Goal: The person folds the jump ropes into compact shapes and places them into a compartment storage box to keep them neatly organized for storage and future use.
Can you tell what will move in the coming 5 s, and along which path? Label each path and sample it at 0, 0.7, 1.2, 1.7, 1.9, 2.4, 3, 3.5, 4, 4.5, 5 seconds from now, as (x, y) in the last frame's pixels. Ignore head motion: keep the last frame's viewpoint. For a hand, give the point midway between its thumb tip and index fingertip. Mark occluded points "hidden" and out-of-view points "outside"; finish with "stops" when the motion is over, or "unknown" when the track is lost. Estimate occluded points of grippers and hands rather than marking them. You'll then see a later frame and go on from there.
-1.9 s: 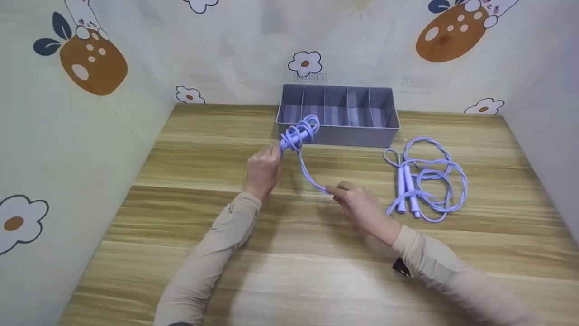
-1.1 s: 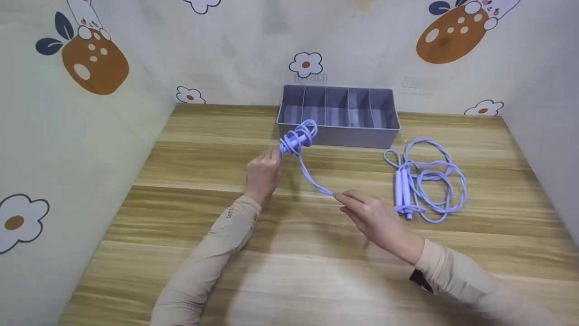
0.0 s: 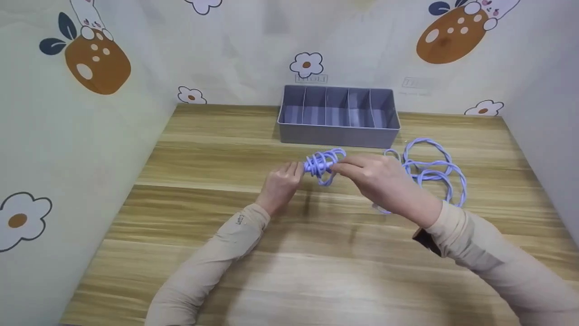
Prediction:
light purple jump rope: (322, 165) (332, 178) (335, 184) (336, 184) (338, 180) (335, 172) (328, 163) (321, 157) (313, 153) (307, 152) (304, 151)
left hand: (296, 170) (304, 180) (309, 184) (311, 182) (313, 179) (311, 174) (304, 168) (298, 164) (290, 162) (283, 162) (281, 164)
right hand: (336, 169) (335, 145) (340, 140) (332, 151) (328, 158) unknown

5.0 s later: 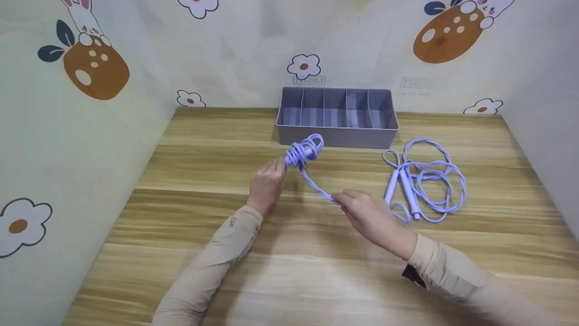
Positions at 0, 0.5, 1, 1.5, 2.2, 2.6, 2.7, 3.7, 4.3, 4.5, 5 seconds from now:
light purple jump rope: (302, 153) (312, 162) (319, 170) (329, 180) (333, 179) (333, 173) (330, 171) (311, 160) (318, 169) (321, 175) (322, 177)
left hand: (280, 166) (288, 171) (294, 177) (304, 184) (310, 183) (308, 178) (306, 176) (289, 174) (296, 182) (300, 184) (300, 186)
right hand: (333, 204) (333, 195) (332, 173) (334, 150) (328, 165) unknown

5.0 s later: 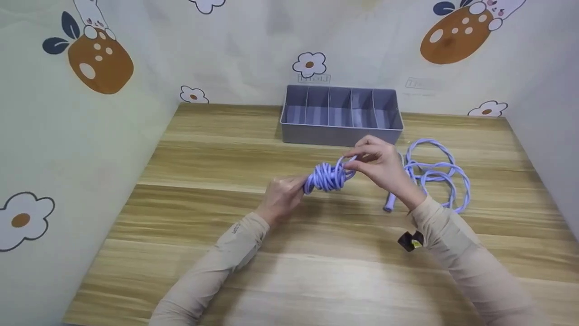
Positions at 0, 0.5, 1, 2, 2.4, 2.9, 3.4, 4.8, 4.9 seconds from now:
light purple jump rope: (327, 177) (324, 176) (322, 177) (329, 188) (329, 188) (327, 189) (326, 183) (324, 153) (324, 154)
left hand: (305, 185) (303, 186) (304, 187) (314, 204) (310, 203) (309, 203) (309, 199) (310, 173) (311, 172)
right hand: (342, 164) (345, 160) (344, 167) (348, 170) (349, 164) (349, 177) (348, 172) (337, 150) (338, 149)

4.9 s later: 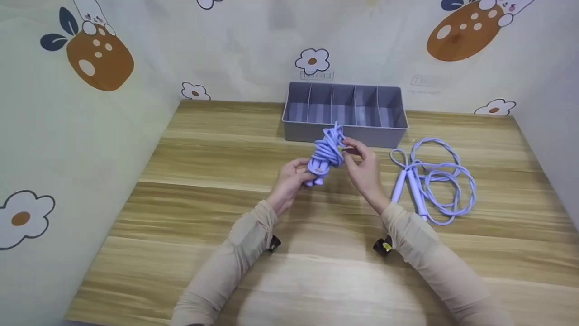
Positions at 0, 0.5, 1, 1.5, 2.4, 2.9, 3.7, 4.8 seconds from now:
light purple jump rope: (327, 153) (334, 151) (343, 144) (349, 119) (344, 102) (343, 100) (339, 102) (342, 110)
left hand: (313, 172) (321, 169) (330, 162) (340, 142) (337, 115) (331, 113) (333, 117) (325, 158)
right hand: (340, 148) (348, 150) (341, 157) (354, 130) (351, 106) (351, 100) (336, 111) (364, 155)

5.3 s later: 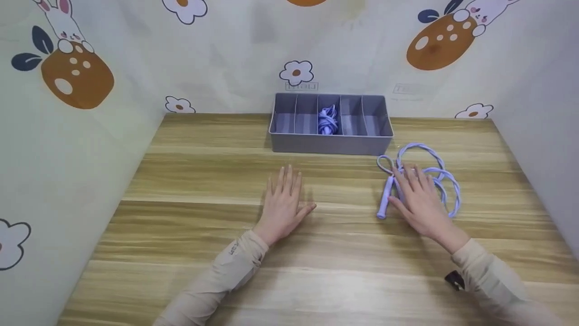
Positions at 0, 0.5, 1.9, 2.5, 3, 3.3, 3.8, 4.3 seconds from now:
light purple jump rope: (421, 177) (421, 177) (417, 182) (413, 181) (406, 181) (404, 181) (398, 180) (393, 179)
right hand: (389, 186) (422, 199) (419, 203) (419, 212) (417, 217) stops

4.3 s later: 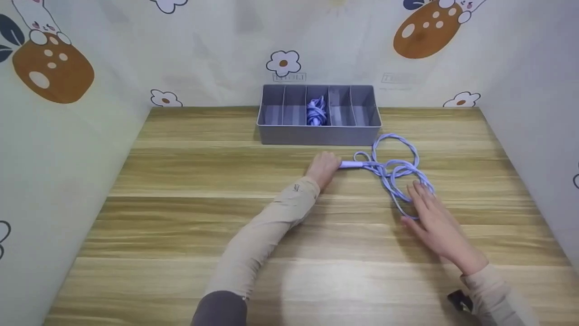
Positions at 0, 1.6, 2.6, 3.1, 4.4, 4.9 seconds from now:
light purple jump rope: (382, 169) (338, 156) (355, 185) (348, 185) (328, 160) (326, 161)
left hand: (328, 168) (301, 158) (321, 192) (310, 191) (292, 160) (292, 161)
right hand: (402, 205) (333, 185) unknown

